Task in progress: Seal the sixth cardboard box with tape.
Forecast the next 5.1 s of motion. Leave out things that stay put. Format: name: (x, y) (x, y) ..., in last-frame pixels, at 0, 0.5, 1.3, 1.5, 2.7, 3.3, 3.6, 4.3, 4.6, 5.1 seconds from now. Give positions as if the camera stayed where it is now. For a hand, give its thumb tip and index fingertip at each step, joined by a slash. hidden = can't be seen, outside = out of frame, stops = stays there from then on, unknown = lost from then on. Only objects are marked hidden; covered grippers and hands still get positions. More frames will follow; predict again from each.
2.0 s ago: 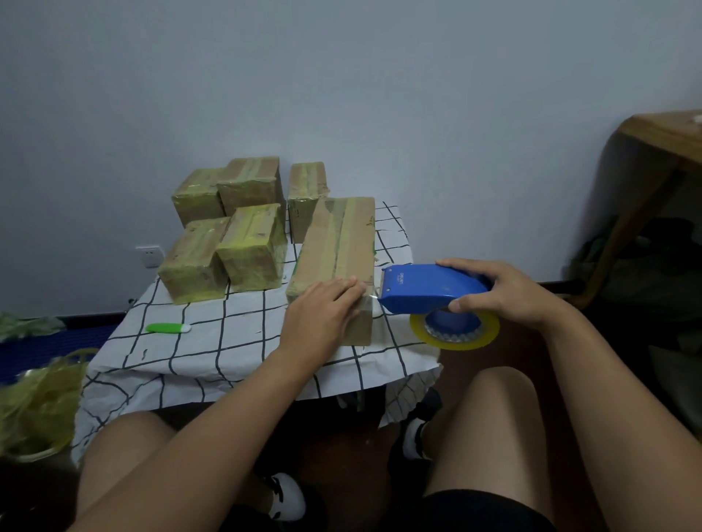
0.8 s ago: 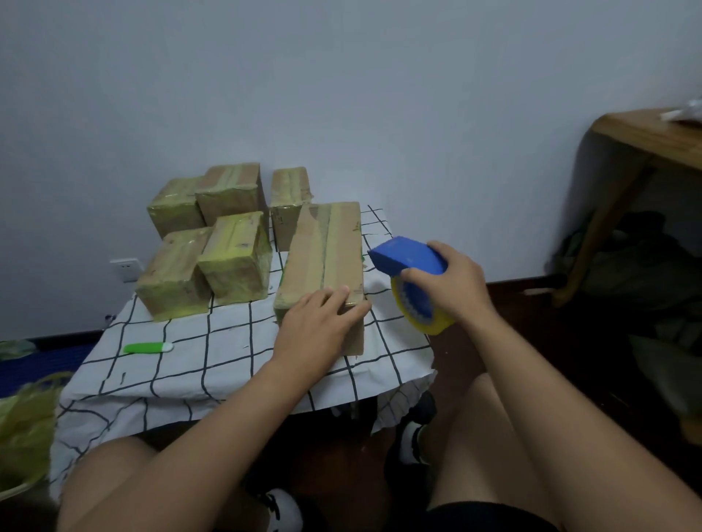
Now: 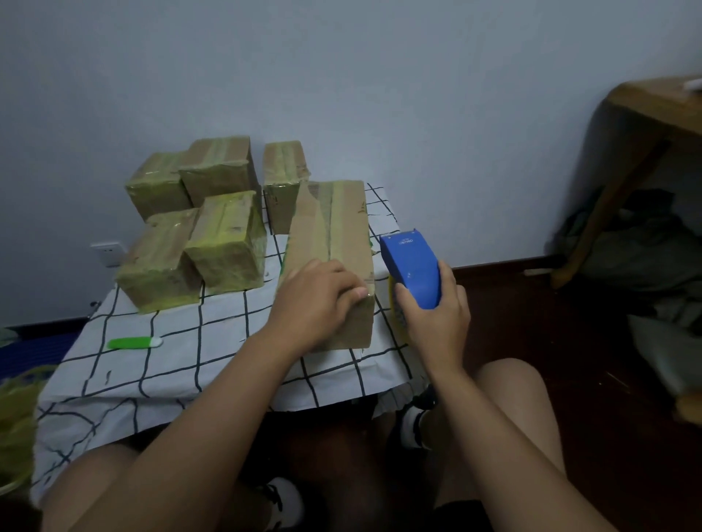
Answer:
left hand: (363, 285)/(362, 285) (365, 300)/(351, 297) (369, 284)/(352, 292) (364, 293)/(359, 291) (365, 294)/(350, 272) (334, 285)/(333, 273) (333, 294)/(332, 276) (323, 308)/(312, 268) (312, 312)/(310, 270) (308, 303)/(305, 265)

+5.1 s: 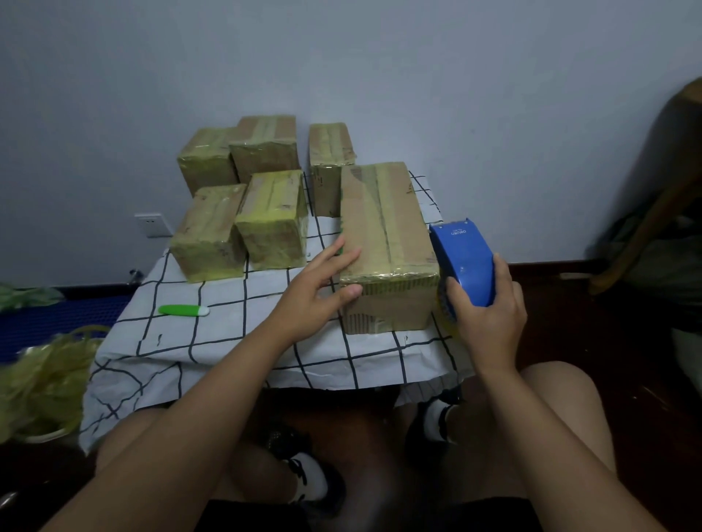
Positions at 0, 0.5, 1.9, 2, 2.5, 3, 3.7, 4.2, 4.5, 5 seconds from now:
long cardboard box: (386, 243) (390, 243) (391, 235) (390, 234) (363, 250) (405, 269) (454, 278) (413, 239) (405, 231) (404, 231)
blue tape dispenser with yellow roll: (463, 268) (466, 269) (465, 269) (466, 270) (476, 269) (629, 185) (621, 207) (512, 220) (491, 212) (487, 203)
left hand: (363, 284)/(360, 246) (367, 281)/(367, 256) (437, 276)/(430, 275) (429, 273)/(425, 276) (414, 296)/(367, 256) (363, 263)/(381, 232) (459, 322)/(462, 267) (376, 262)/(389, 238) (378, 244)/(385, 231) (381, 254)/(388, 230)
right hand: (455, 282)/(499, 254) (456, 284)/(502, 256) (453, 285)/(502, 257) (453, 285)/(501, 258) (471, 269)/(509, 249) (637, 180)/(694, 162) (634, 202)/(684, 169) (524, 220)/(560, 193) (498, 210)/(534, 183) (487, 207)/(525, 170)

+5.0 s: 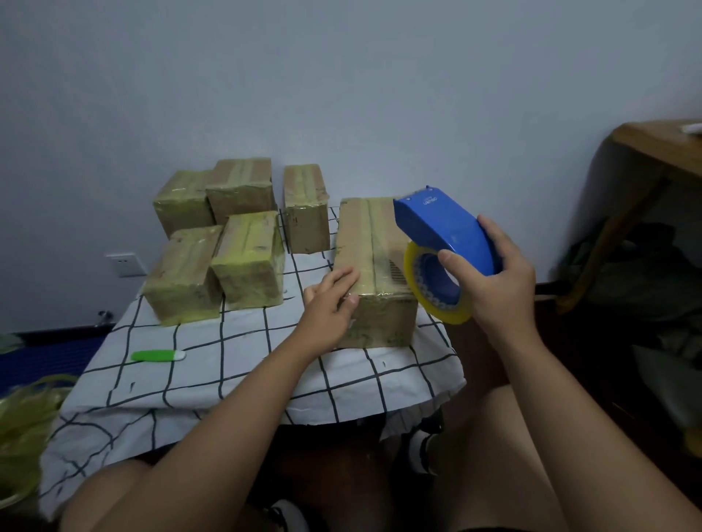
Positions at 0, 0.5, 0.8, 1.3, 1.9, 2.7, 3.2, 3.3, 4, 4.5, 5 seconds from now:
blue tape dispenser with yellow roll: (443, 247) (420, 282) (405, 289) (387, 301) (453, 287) (456, 284) (456, 287) (457, 288) (459, 293) (497, 304) (495, 312)
left hand: (353, 293)/(359, 269) (355, 221)/(366, 275) (333, 258)/(350, 266) (315, 293)/(325, 294) (327, 284)/(328, 291) (326, 282)/(329, 289) (337, 282)/(314, 283) (337, 280)/(333, 266) (389, 306)/(385, 288) (385, 310)/(388, 289) (383, 323)/(403, 289)
right hand: (442, 252)/(474, 217) (453, 288)/(440, 241) (438, 296)/(423, 248) (411, 316)/(400, 255) (463, 291)/(452, 247) (464, 283)/(445, 243) (465, 287)/(452, 250) (466, 287)/(453, 250) (471, 295)/(462, 256) (509, 311)/(495, 269) (502, 319)/(483, 276)

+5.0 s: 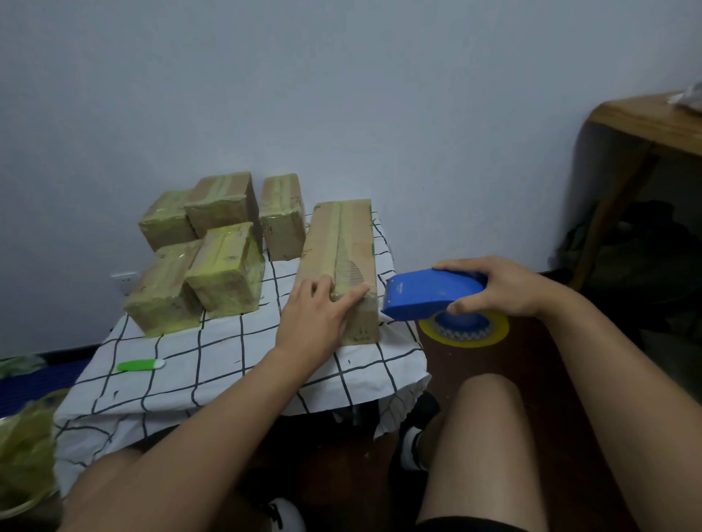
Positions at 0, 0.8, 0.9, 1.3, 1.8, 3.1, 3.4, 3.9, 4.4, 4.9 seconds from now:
long cardboard box: (341, 265) (336, 265) (334, 265) (332, 268) (322, 277) stops
blue tape dispenser with yellow roll: (442, 302) (438, 296) (434, 269) (385, 222) (344, 233) stops
left hand: (342, 320)/(358, 286) (352, 323)/(364, 276) (352, 325)/(355, 273) (335, 326)/(334, 285) (313, 317)/(311, 284) (315, 308)/(308, 292) (284, 310)/(270, 295) (308, 315)/(290, 296) (302, 302)/(298, 300) (317, 302)/(311, 286)
right hand: (448, 308)/(430, 268) (421, 306)/(406, 267) (423, 280)/(416, 240) (383, 221)/(413, 188) (342, 229)/(367, 196) stops

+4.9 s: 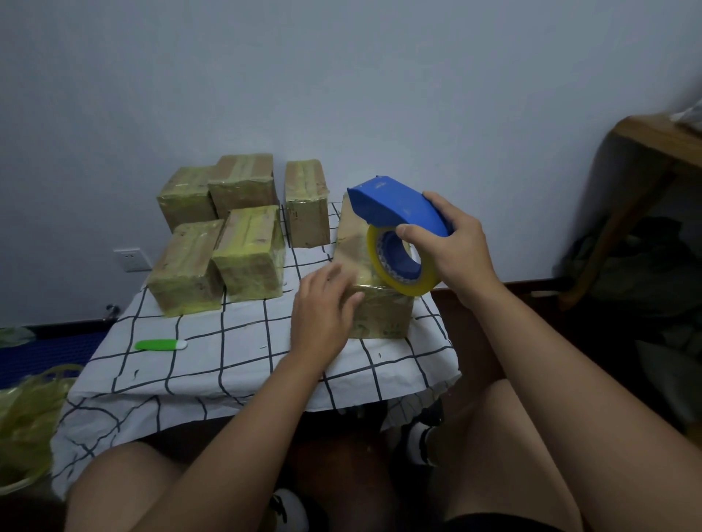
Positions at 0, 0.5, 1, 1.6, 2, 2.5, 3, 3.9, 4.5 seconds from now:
long cardboard box: (367, 270) (364, 258) stops
blue tape dispenser with yellow roll: (399, 227) (438, 213) (437, 278) (430, 287) stops
left hand: (357, 293)/(350, 276) (344, 286)/(340, 279) (380, 286)/(369, 288) (371, 293)/(372, 282) (370, 294)/(372, 284) (393, 295)/(376, 287) (395, 296)/(375, 290) (386, 290)/(374, 290) (379, 290)/(381, 277)
right hand: (401, 224)/(421, 192) (442, 212)/(463, 191) (429, 275)/(458, 264) (422, 294)/(457, 272) (421, 302)/(460, 278) stops

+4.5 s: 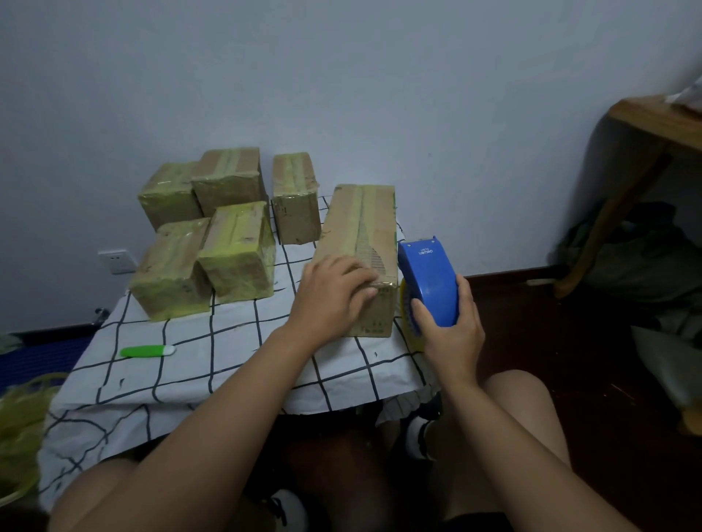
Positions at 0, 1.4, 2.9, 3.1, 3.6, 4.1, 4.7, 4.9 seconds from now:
long cardboard box: (360, 252) (358, 254) (363, 247) (362, 246) (352, 272) (352, 264) (359, 243) (364, 228)
blue tape dispenser with yellow roll: (428, 287) (428, 288) (431, 286) (443, 258) (428, 204) (439, 217) (450, 230) (452, 221)
left hand: (373, 288)/(374, 274) (355, 289)/(355, 270) (396, 285)/(390, 284) (384, 241)/(383, 230) (377, 192)/(363, 183) (376, 187)/(359, 199) (381, 289)/(370, 235) (391, 259)/(378, 217)
right hand: (419, 302)/(457, 273) (419, 303)/(458, 274) (422, 297)/(461, 270) (436, 262)/(474, 241) (423, 207)/(457, 187) (433, 221)/(469, 202) (444, 232)/(484, 212) (444, 224)/(485, 203)

